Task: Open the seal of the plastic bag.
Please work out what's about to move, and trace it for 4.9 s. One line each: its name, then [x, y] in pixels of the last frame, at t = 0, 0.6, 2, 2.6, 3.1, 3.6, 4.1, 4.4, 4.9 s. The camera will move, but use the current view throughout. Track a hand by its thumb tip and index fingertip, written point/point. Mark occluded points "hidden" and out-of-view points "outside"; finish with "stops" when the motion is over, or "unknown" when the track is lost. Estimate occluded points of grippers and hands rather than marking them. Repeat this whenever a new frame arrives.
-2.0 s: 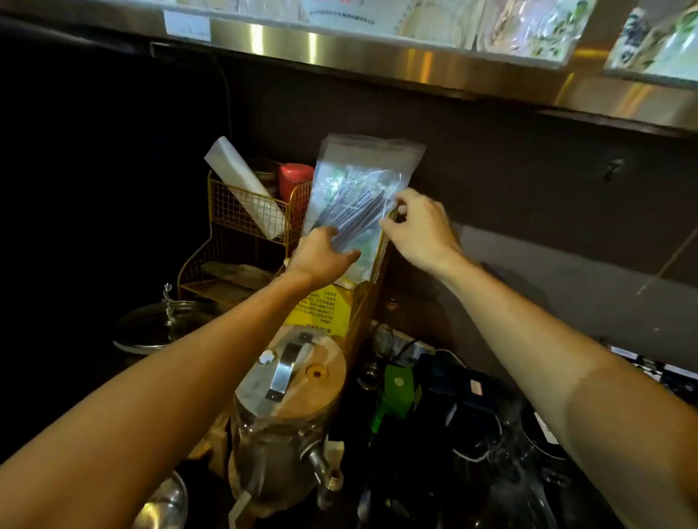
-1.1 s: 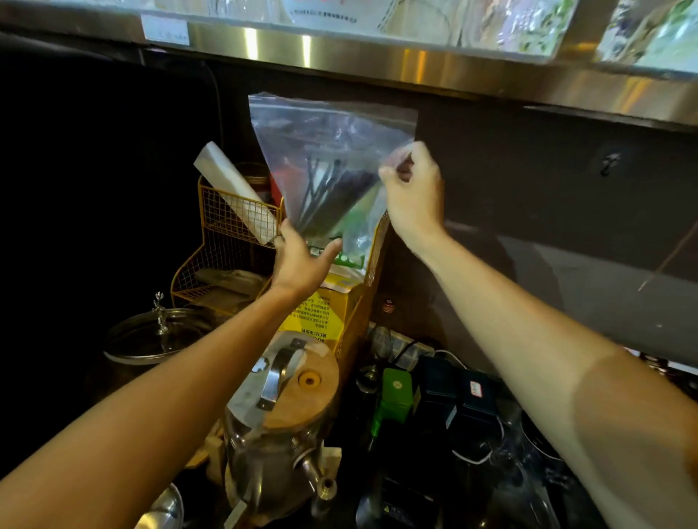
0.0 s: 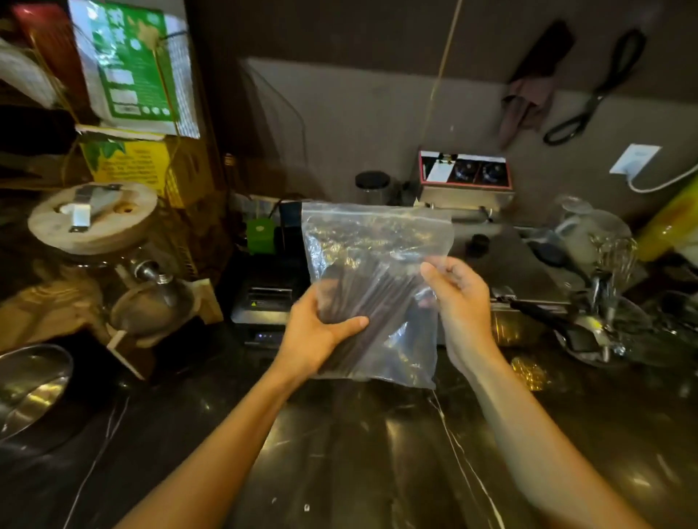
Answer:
clear plastic zip bag: [376, 294] [377, 382] [412, 398] [415, 397] [419, 402] [421, 386] [424, 384] [423, 392] [423, 404]
bunch of wrapped brown straws: [365, 308] [369, 397] [398, 413] [407, 413] hidden hidden hidden hidden hidden
left hand: [363, 321]/[345, 293] [364, 378]/[352, 360] [394, 350]/[400, 351] [408, 355]/[411, 363] [410, 378]/[415, 385] [427, 376]/[434, 381] [414, 375]/[420, 383] [424, 378]/[433, 367] [427, 371]/[433, 377]
right hand: [425, 270]/[421, 265] [417, 375]/[414, 369] [421, 349]/[406, 359] [419, 351]/[411, 368] [427, 365]/[420, 379] [437, 380]/[432, 395] [441, 380]/[443, 390] [439, 375]/[434, 384] [443, 361]/[451, 379]

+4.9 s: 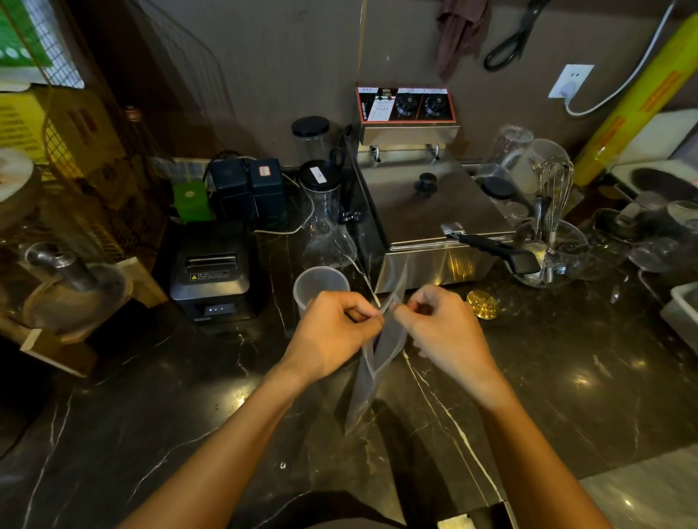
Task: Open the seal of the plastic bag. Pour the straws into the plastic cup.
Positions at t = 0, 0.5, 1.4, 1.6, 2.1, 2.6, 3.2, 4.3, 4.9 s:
clear plastic zip bag: [378, 349] [371, 349] [376, 356] [378, 354] [378, 350] [393, 317] [410, 295] [375, 241] [345, 227]
bunch of wrapped brown straws: hidden [370, 336] [374, 344] [383, 337] [383, 367] [408, 340] [399, 323] [380, 278] [362, 266]
left hand: [379, 316]/[385, 321] [366, 311]/[371, 295] [380, 318]/[370, 294] [402, 348]/[389, 314] [380, 328]/[385, 327] [355, 312]/[363, 307] [325, 307]/[333, 302] [299, 275]/[304, 276] [301, 291]/[308, 296]
right hand: [394, 304]/[404, 321] [394, 302]/[404, 304] [413, 295]/[414, 312] [411, 298]/[413, 318] [436, 350]/[433, 355] [442, 351]/[429, 348] [488, 336]/[474, 326] [457, 234]/[453, 237] [405, 185]/[399, 190]

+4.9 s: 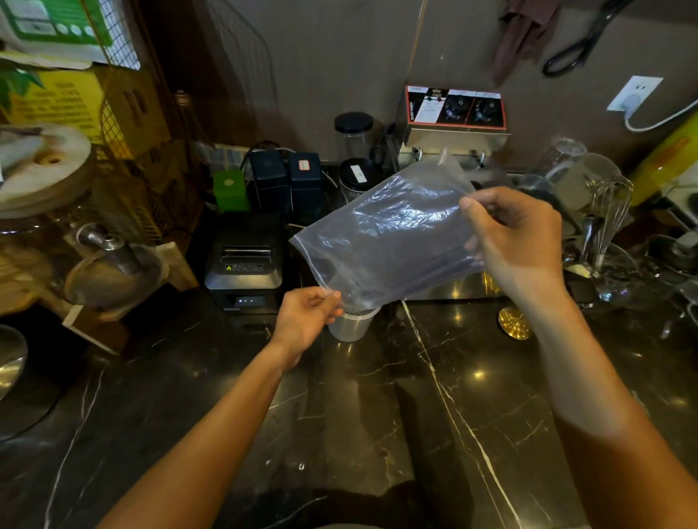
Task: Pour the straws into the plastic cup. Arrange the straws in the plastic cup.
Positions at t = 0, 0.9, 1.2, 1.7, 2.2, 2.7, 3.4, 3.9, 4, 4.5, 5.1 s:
clear plastic zip bag: [393, 235] [362, 216] [354, 207] [343, 181] [352, 193] [361, 138] [372, 306] [463, 404] [489, 409] [539, 412] [531, 408]
bunch of wrapped brown straws: [398, 273] [371, 280] [365, 283] [364, 291] [364, 294] [366, 283] stops
left hand: [336, 294]/[342, 300] [342, 297]/[350, 305] [336, 294]/[346, 299] [342, 280]/[351, 284] [345, 285]/[353, 290] [337, 258]/[348, 259] [293, 309]/[294, 310] [404, 378]/[408, 380] [425, 379]/[427, 382] [486, 377]/[475, 366] [410, 334]/[410, 331]
right hand: [466, 198]/[459, 202] [384, 148]/[383, 160] [370, 129]/[373, 140] [344, 82]/[348, 91] [352, 102]/[363, 117] [386, 7]/[391, 28] [443, 266]/[429, 278] [536, 403]/[530, 415] [563, 419]/[554, 424] [608, 441]/[607, 440] [459, 333]/[453, 333]

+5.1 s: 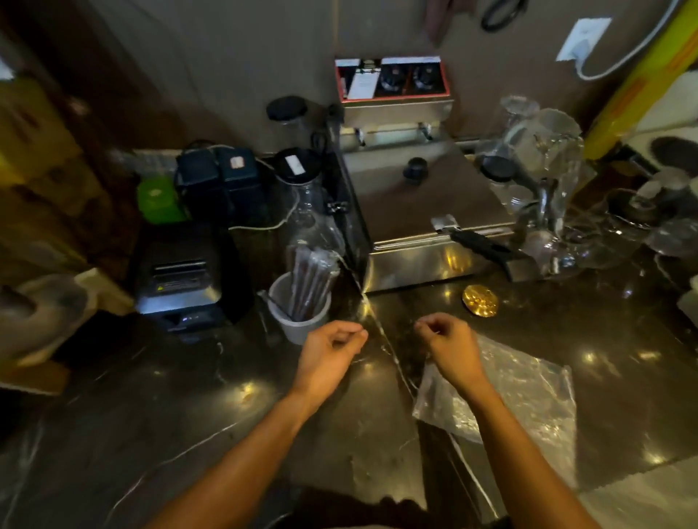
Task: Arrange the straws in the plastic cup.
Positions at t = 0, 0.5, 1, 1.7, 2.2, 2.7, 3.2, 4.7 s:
bunch of wrapped brown straws: [309, 284] [309, 284] [309, 312] [305, 327] [304, 331] stops
translucent plastic cup: [300, 312] [300, 312] [304, 351] [313, 362] stops
left hand: [360, 335]/[361, 331] [282, 311]/[263, 301] [286, 339]/[276, 333] [291, 322]/[292, 327] [288, 317]/[287, 322] [297, 318]/[298, 314] [290, 314]/[280, 269] [293, 314]/[280, 272]
right hand: [415, 324]/[408, 325] [316, 300]/[318, 298] [328, 328]/[319, 329] [309, 320]/[309, 319] [304, 314]/[295, 311] [316, 319]/[320, 328] [316, 317]/[315, 315] [338, 281]/[340, 289]

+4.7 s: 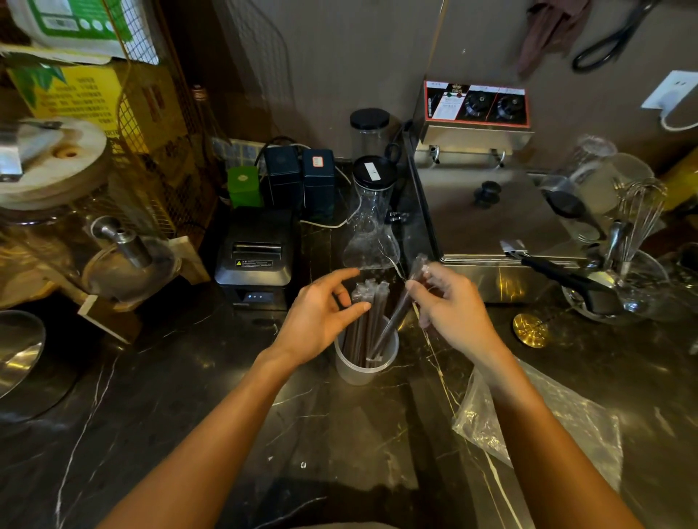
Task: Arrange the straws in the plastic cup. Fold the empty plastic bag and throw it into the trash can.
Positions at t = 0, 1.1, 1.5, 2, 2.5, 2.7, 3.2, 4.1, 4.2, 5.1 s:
bunch of wrapped brown straws: [365, 323] [366, 326] [369, 323] [367, 323] [366, 323] [368, 308] [379, 261] [388, 262] stops
translucent plastic cup: [364, 357] [364, 357] [364, 357] [364, 357] [365, 356] [367, 344] [378, 295] stops
left hand: [364, 306]/[356, 266] [377, 298]/[380, 298] [375, 335]/[380, 329] [351, 322]/[340, 313] [340, 330]/[340, 325] [342, 317]/[342, 312] [356, 270]/[354, 270] [368, 263]/[360, 279] [365, 270]/[358, 290] [472, 427]/[466, 436]
right hand: [410, 282]/[411, 290] [396, 300]/[390, 306] [378, 312]/[380, 327] [376, 325]/[392, 334] [391, 337]/[395, 340] [395, 314]/[396, 322] [400, 262]/[403, 280] [410, 284]/[412, 301] [421, 301]/[424, 316] [483, 463]/[485, 433]

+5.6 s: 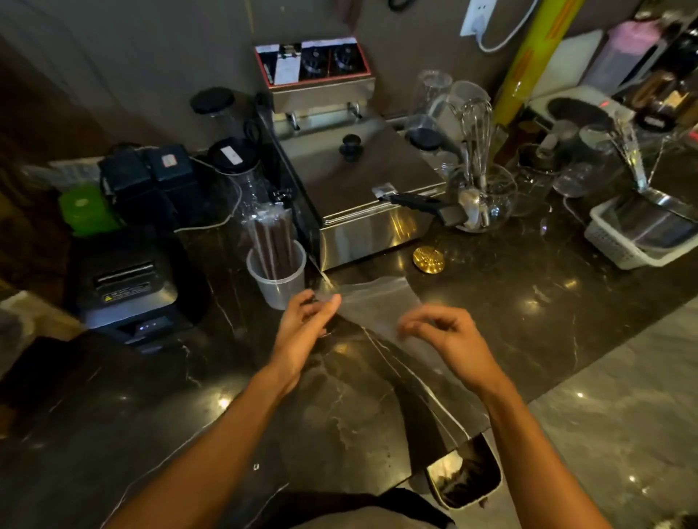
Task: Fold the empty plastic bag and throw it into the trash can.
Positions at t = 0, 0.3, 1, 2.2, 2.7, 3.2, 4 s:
clear plastic zip bag: [398, 338] [370, 339] [346, 372] [352, 344] [374, 356] [368, 348] [373, 354]
left hand: [335, 300]/[324, 294] [308, 302]/[317, 299] [306, 339]/[310, 345] [301, 342]/[300, 340] [337, 364]/[328, 320] [326, 341]/[330, 337] [332, 318]/[330, 324]
right hand: [410, 324]/[398, 326] [402, 304]/[390, 309] [383, 299]/[372, 309] [396, 310]/[391, 323] [423, 341]/[415, 318] [412, 334]/[409, 332] [397, 336]/[395, 345]

